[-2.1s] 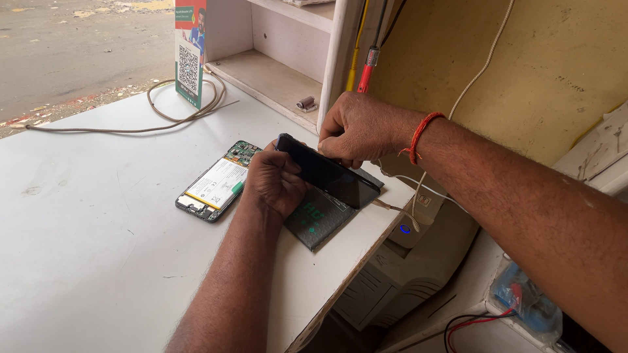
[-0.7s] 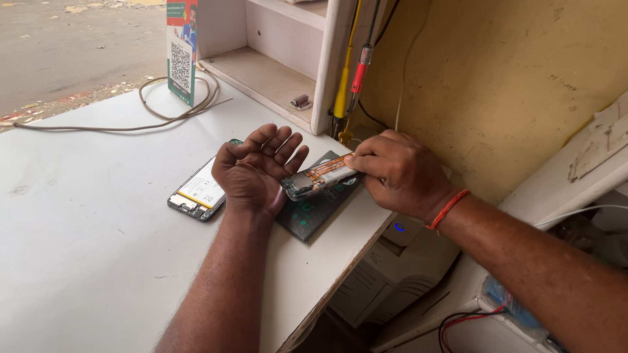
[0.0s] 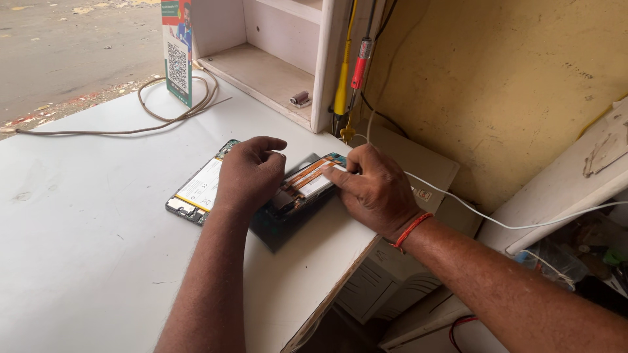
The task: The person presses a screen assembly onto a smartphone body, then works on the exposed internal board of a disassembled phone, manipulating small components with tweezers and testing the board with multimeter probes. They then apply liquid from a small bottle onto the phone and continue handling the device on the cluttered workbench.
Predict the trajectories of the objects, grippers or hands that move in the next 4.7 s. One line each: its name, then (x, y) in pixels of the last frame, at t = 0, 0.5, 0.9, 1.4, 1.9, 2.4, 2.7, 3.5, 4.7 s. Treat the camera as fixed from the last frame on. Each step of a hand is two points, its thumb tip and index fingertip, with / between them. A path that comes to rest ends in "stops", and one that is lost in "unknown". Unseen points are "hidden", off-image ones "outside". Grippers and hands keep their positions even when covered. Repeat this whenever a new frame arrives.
opened phone with orange flex cables: (309, 185) (314, 198) (317, 200) (325, 195) (332, 203) (332, 203) (332, 203) hidden hidden
opened phone with green board and white battery: (203, 185) (203, 185) (203, 185) (203, 185) (223, 175) (203, 179) (379, 239) outside outside
flat black packet with green print: (290, 214) (311, 234) (307, 226) (313, 216) (320, 218) (320, 218) (320, 218) hidden hidden
left hand: (275, 159)/(281, 147) (301, 162)/(300, 152) (312, 181)/(314, 159) (303, 165)/(304, 151) (234, 203)/(190, 188) (219, 194)/(191, 186) (357, 280)/(342, 230) outside outside
right hand: (343, 182)/(323, 173) (350, 198)/(332, 188) (331, 239)/(328, 197) (334, 227)/(335, 203) (350, 259)/(354, 239) outside outside outside outside

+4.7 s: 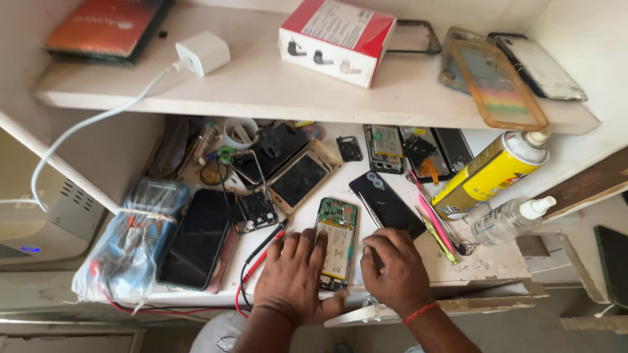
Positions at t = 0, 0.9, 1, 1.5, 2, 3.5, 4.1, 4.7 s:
opened phone with green board and white battery: (335, 243) (343, 254) (345, 254) (346, 253) (346, 249) stops
left hand: (343, 295)/(318, 233) (345, 303)/(328, 248) (351, 302)/(328, 243) (354, 303)/(331, 240) (355, 300)/(332, 234) (346, 293)/(321, 228) (348, 295)/(322, 228) (351, 294)/(324, 227)
right hand: (370, 251)/(368, 244) (379, 255)/(363, 227) (376, 255)/(357, 229) (372, 246)/(355, 229) (372, 243)/(354, 226) (360, 240)/(347, 226) stops

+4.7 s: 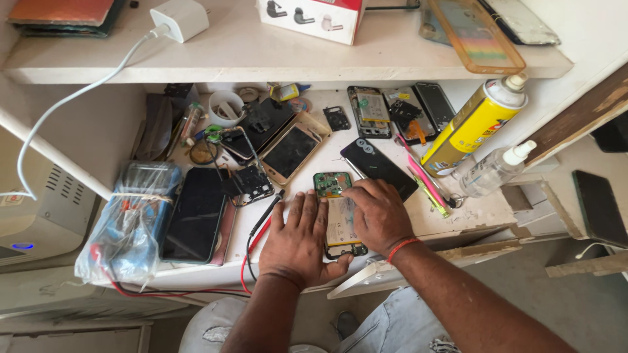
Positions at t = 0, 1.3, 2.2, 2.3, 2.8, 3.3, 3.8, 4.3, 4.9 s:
thin black phone frame: (240, 167) (240, 151) stops
black motherboard cover: (248, 183) (253, 162) (250, 158) stops
left hand: (352, 257)/(319, 197) (345, 203)/(307, 156) (355, 244)/(320, 180) (358, 252)/(325, 182) (355, 255)/(327, 193) (357, 254)/(324, 195) (356, 265)/(333, 204) stops
right hand: (359, 207)/(346, 194) (352, 207)/(346, 199) (354, 209)/(341, 185) (356, 206)/(347, 174) (351, 203)/(342, 180) (344, 210)/(350, 181) (351, 212)/(339, 192) (356, 211)/(349, 185) (356, 212)/(343, 192)

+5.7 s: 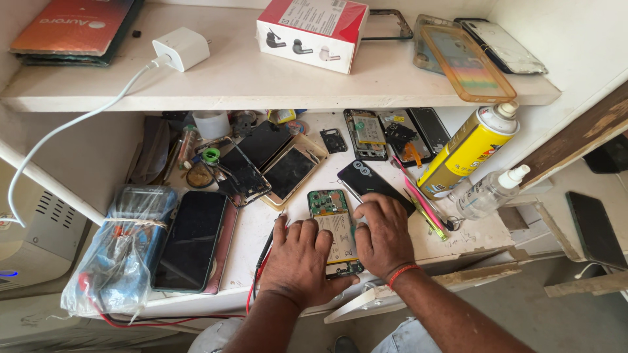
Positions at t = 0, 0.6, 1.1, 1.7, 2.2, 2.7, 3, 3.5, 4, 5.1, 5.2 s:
opened phone with green board and white battery: (335, 232) (335, 232) (343, 254) (342, 233) (341, 232) stops
thin black phone frame: (237, 173) (237, 173) (239, 172) (302, 139) (349, 190) (345, 228) (340, 233) stops
left hand: (353, 284)/(322, 241) (356, 282)/(326, 242) (357, 285)/(330, 221) (360, 284)/(334, 243) (364, 291)/(327, 243) (363, 288)/(315, 222) (367, 284)/(321, 233) (349, 260)/(317, 233) (347, 263)/(320, 230) stops
right hand: (363, 226)/(359, 214) (358, 227)/(356, 220) (269, 208)/(257, 180) (331, 168)/(331, 153) (406, 172)/(394, 167) (348, 185)/(344, 186) (342, 185)/(341, 180) (347, 201)/(343, 189) (347, 203)/(338, 195) (342, 216)/(331, 212) (342, 215)/(332, 213)

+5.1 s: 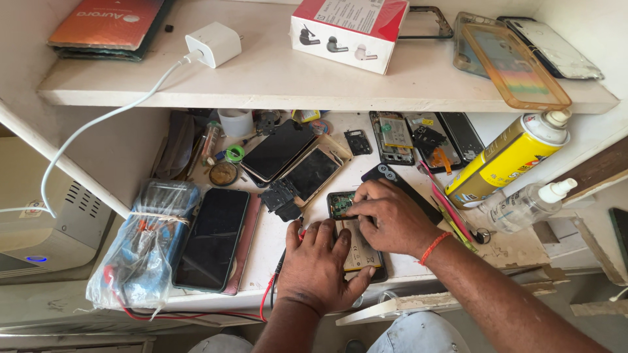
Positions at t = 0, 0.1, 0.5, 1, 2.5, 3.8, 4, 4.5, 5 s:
right hand: (363, 220)/(352, 216) (363, 219)/(352, 217) (361, 220)/(351, 215) (363, 221)/(355, 220) (360, 189)/(358, 188) (330, 190)/(331, 188) (325, 189)/(333, 186) (328, 191)/(347, 184) (356, 198)/(346, 184)

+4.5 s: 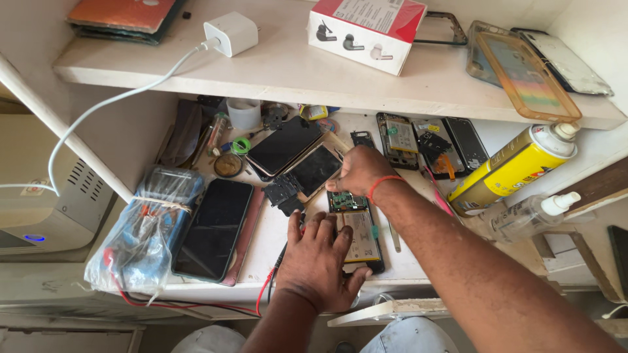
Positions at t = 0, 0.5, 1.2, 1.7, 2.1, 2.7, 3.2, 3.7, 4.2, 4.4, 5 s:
opened phone with green board and white battery: (356, 230) (356, 231) (354, 232) (355, 232) (356, 232) (361, 251) (357, 231) stops
thin black phone frame: (356, 230) (356, 231) (354, 232) (355, 232) (356, 232) (364, 255) (357, 231) stops
black motherboard cover: (285, 193) (285, 193) (285, 193) (285, 193) (285, 193) (287, 195) (363, 185) (348, 201) stops
left hand: (365, 274)/(344, 227) (364, 272)/(341, 225) (362, 273)/(341, 224) (347, 268)/(340, 225) (350, 270)/(343, 227) stops
right hand: (330, 190)/(349, 185) (358, 199)/(349, 184) (389, 276)/(352, 190) (391, 277)/(346, 189) (370, 252)/(335, 193) (290, 195)/(295, 177) (356, 188)/(354, 176) (363, 213)/(354, 188) (351, 208)/(355, 197) (349, 209)/(344, 193) (350, 211)/(349, 190)

